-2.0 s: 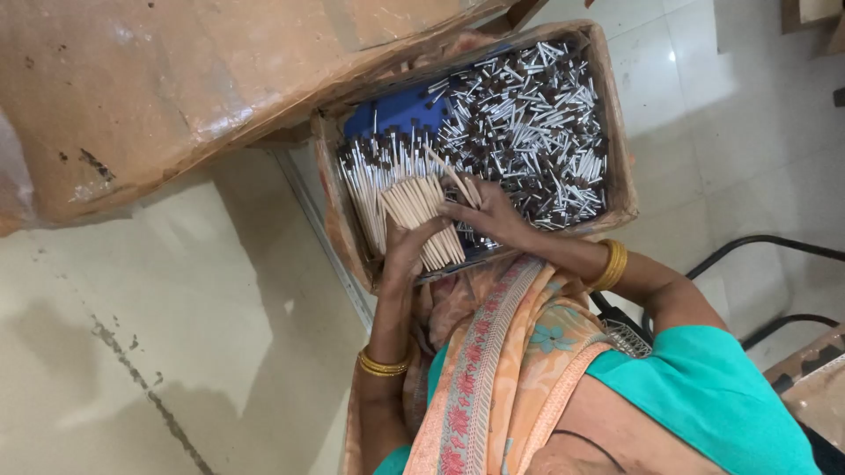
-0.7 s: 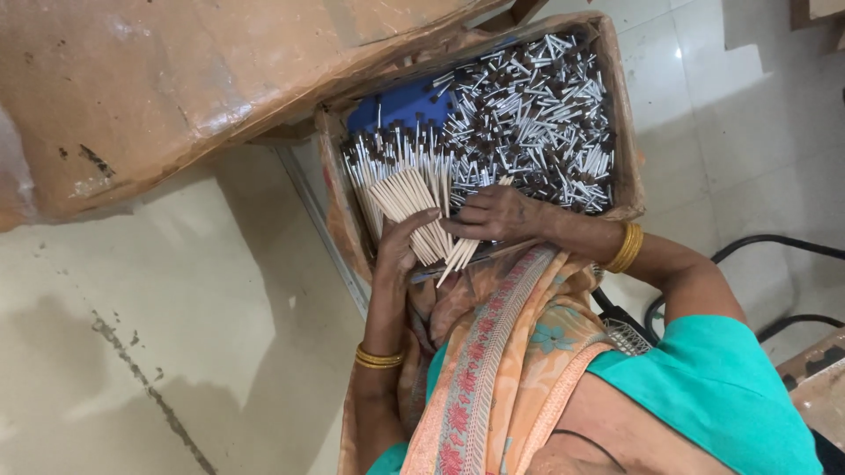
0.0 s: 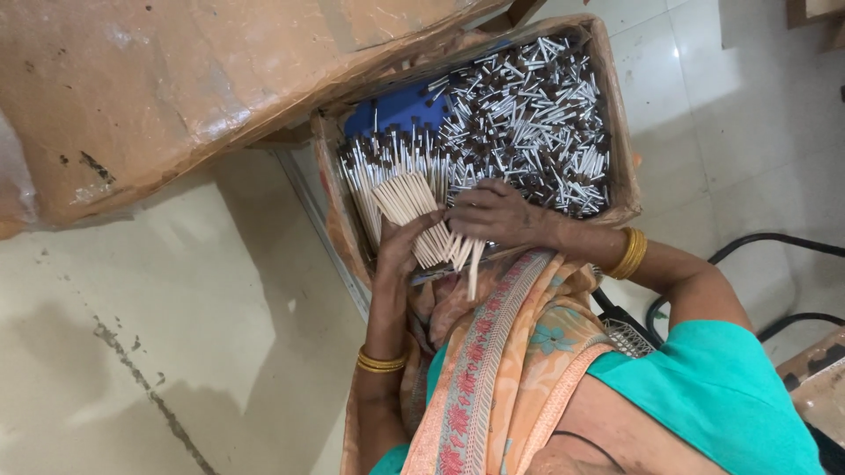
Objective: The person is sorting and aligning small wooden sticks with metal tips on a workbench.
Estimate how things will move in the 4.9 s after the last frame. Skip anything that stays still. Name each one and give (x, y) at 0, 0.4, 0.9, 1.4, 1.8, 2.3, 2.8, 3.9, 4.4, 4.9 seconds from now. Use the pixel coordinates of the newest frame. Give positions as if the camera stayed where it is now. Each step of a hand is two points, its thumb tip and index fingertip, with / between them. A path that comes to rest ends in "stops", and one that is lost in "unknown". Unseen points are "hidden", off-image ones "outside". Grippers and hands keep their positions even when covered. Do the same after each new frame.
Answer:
bundle of wooden sticks: (471, 241) (466, 179) (473, 170) (478, 173) (470, 183) (473, 182) (492, 184) (492, 237) (489, 184) (478, 242)
bundle of wooden sticks: (415, 216) (425, 219) (425, 218) (428, 220) (428, 220) (431, 218) (433, 218) (423, 215) (429, 218) (420, 217)
left hand: (434, 215)/(427, 198) (446, 219)/(438, 200) (449, 217)/(440, 200) (451, 218)/(443, 203) (450, 218)/(442, 194) (453, 218)/(441, 192) (452, 219)/(443, 200) (442, 212)/(398, 213) (449, 218)/(442, 202) (444, 216)/(438, 200)
right hand: (465, 221)/(451, 223) (458, 195)/(460, 205) (463, 180)/(456, 176) (466, 185)/(466, 184) (454, 206)/(448, 191) (453, 208)/(451, 194) (475, 202)/(476, 207) (469, 209)/(478, 197) (472, 198)/(472, 204) (479, 244)/(453, 229)

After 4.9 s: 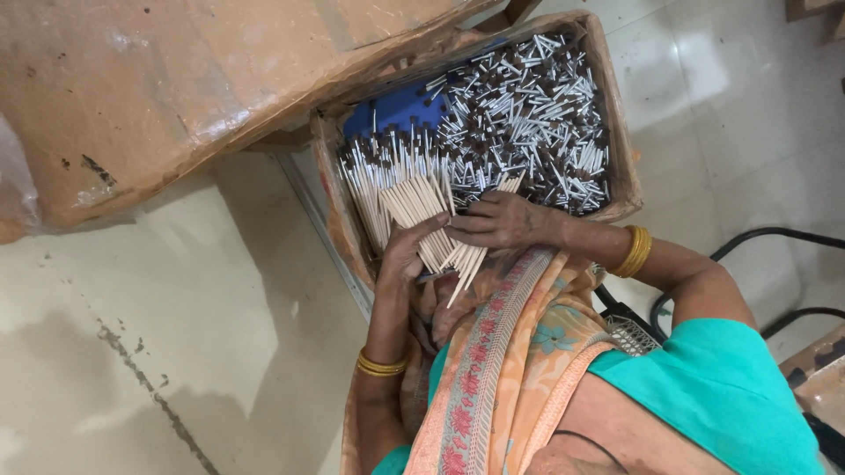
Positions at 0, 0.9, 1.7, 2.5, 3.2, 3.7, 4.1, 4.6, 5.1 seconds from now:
bundle of wooden sticks: (477, 243) (489, 180) (480, 242) (473, 183) (484, 195) (477, 229) (466, 192) (475, 187) (494, 190)
left hand: (443, 218)/(436, 202) (454, 220)/(441, 197) (442, 213)/(437, 199) (460, 218)/(431, 202) (449, 224)/(427, 205) (441, 215)/(403, 203) (452, 222)/(426, 208) (451, 222)/(440, 201) (450, 220)/(442, 204)
right hand: (479, 245)/(452, 230) (470, 182)/(462, 188) (475, 237)/(455, 230) (451, 208)/(454, 203) (472, 210)/(472, 208) (458, 233)/(463, 208) (448, 216)/(452, 202) (456, 205)/(459, 196) (473, 204)/(472, 203)

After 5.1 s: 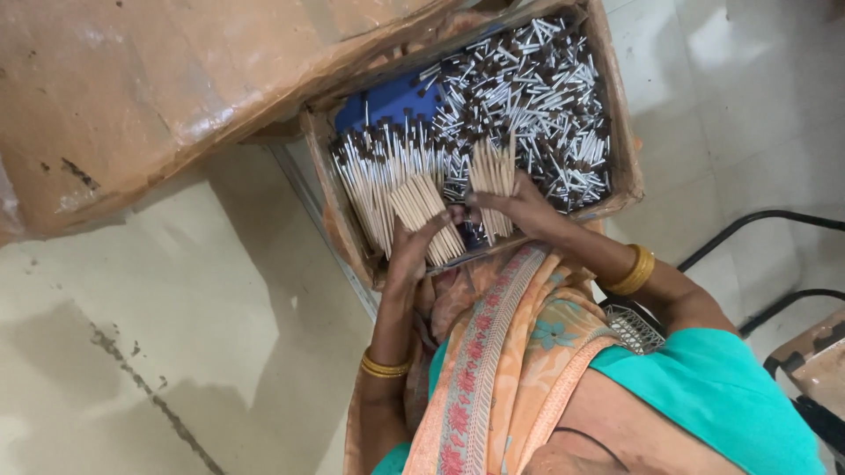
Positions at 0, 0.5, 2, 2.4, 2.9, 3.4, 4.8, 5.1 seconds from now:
bundle of wooden sticks: (492, 185) (482, 242) (472, 240) (474, 238) (474, 180) (495, 166) (472, 241) (470, 236)
left hand: (448, 216)/(440, 200) (438, 208)/(431, 192) (440, 210)/(437, 199) (439, 209)/(432, 189) (449, 212)/(436, 190) (444, 210)/(441, 196) (434, 201)/(441, 194) (438, 210)/(440, 196)
right hand: (471, 200)/(470, 199) (468, 228)/(460, 224) (486, 247)/(449, 231) (482, 243)/(455, 229) (455, 197)/(460, 191) (474, 177)/(473, 167) (483, 257)/(449, 233) (484, 262)/(446, 227)

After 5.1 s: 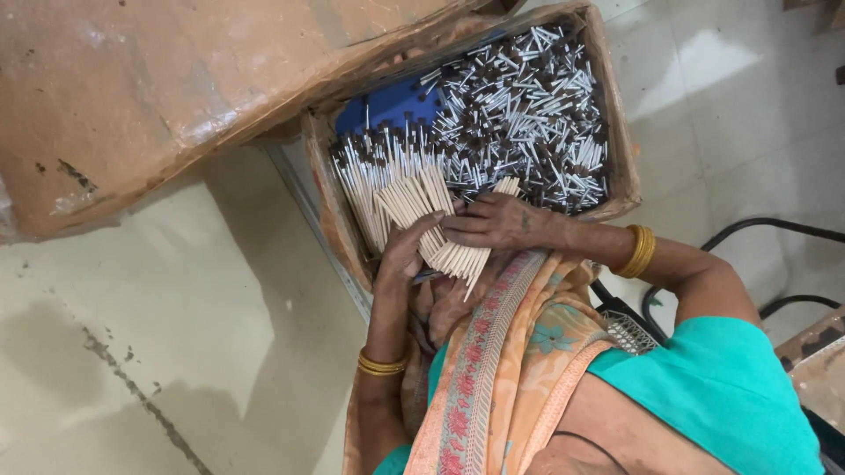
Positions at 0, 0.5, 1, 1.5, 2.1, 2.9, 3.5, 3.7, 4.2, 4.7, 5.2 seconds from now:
bundle of wooden sticks: (471, 241) (483, 233) (466, 185) (495, 183) (465, 248) (493, 189) (468, 250) (467, 239) (469, 175) (497, 188) (462, 239)
left hand: (439, 215)/(441, 201) (442, 218)/(432, 187) (451, 220)/(444, 199) (442, 215)/(440, 184) (439, 228)/(439, 194) (442, 219)/(440, 178) (446, 222)/(453, 196) (444, 229)/(447, 186) (450, 220)/(445, 192) (430, 213)/(440, 182) (435, 223)/(437, 190)
right hand: (484, 267)/(447, 232) (476, 232)/(456, 223) (450, 209)/(454, 193) (474, 206)/(476, 186) (476, 258)/(449, 224) (470, 206)/(461, 181) (469, 251)/(453, 220) (480, 252)/(453, 224) (458, 197)/(456, 178) (476, 218)/(490, 182) (474, 243)/(441, 224)

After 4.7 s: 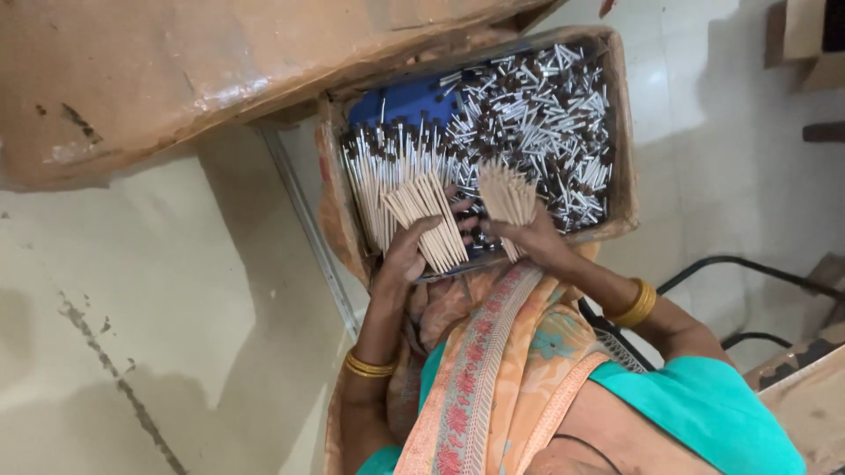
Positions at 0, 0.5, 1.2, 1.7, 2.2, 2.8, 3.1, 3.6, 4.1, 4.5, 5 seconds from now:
bundle of wooden sticks: (507, 201) (467, 246) (504, 180) (494, 204) (483, 240) (510, 196) (514, 204) (475, 260) (474, 255) (473, 248) (522, 220)
bundle of wooden sticks: (426, 222) (420, 212) (426, 220) (429, 227) (427, 211) (433, 220) (433, 223) (433, 209) (434, 205) (430, 205) (440, 220)
left hand: (440, 217)/(452, 187) (442, 228)/(446, 196) (450, 220)/(451, 177) (449, 227)/(457, 189) (458, 218)/(466, 180) (456, 219)/(449, 176) (444, 208)/(454, 183) (450, 232)/(460, 184) (442, 236)/(455, 211) (445, 237)/(457, 191) (450, 219)/(455, 189)
right hand: (485, 227)/(500, 194) (478, 252)/(450, 229) (485, 199)/(487, 182) (489, 234)/(482, 218) (475, 235)/(479, 205) (495, 224)/(494, 187) (493, 229)/(495, 189) (473, 253)/(463, 234) (475, 246)/(460, 232) (495, 265)/(456, 233) (491, 242)/(485, 208)

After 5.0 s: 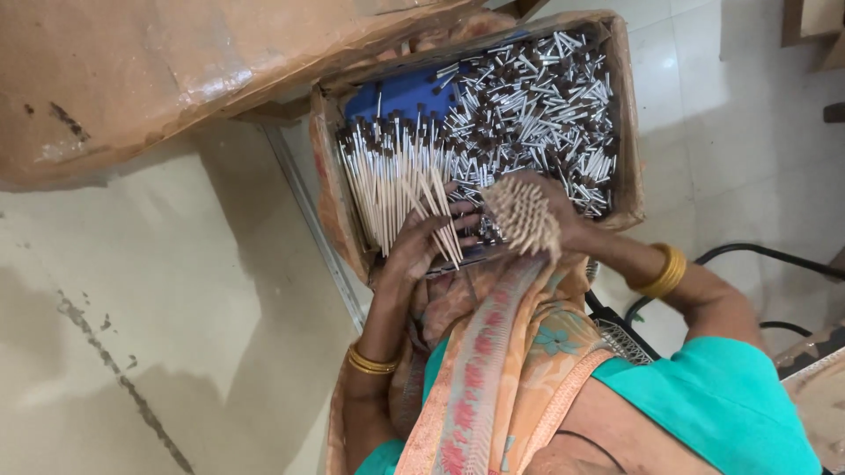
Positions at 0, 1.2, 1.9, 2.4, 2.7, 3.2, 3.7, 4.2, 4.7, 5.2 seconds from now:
bundle of wooden sticks: (522, 216) (473, 252) (468, 196) outside outside outside outside (485, 1) outside outside
bundle of wooden sticks: (438, 218) (440, 197) hidden hidden hidden hidden hidden hidden hidden hidden
left hand: (448, 216)/(453, 186) (459, 223)/(476, 183) (450, 148)/(482, 130) (544, 29)/outside outside outside outside outside outside outside
right hand: (490, 239)/(483, 205) (479, 233)/(454, 226) (460, 215)/(464, 159) outside outside outside outside (451, 121)/(457, 125) outside outside

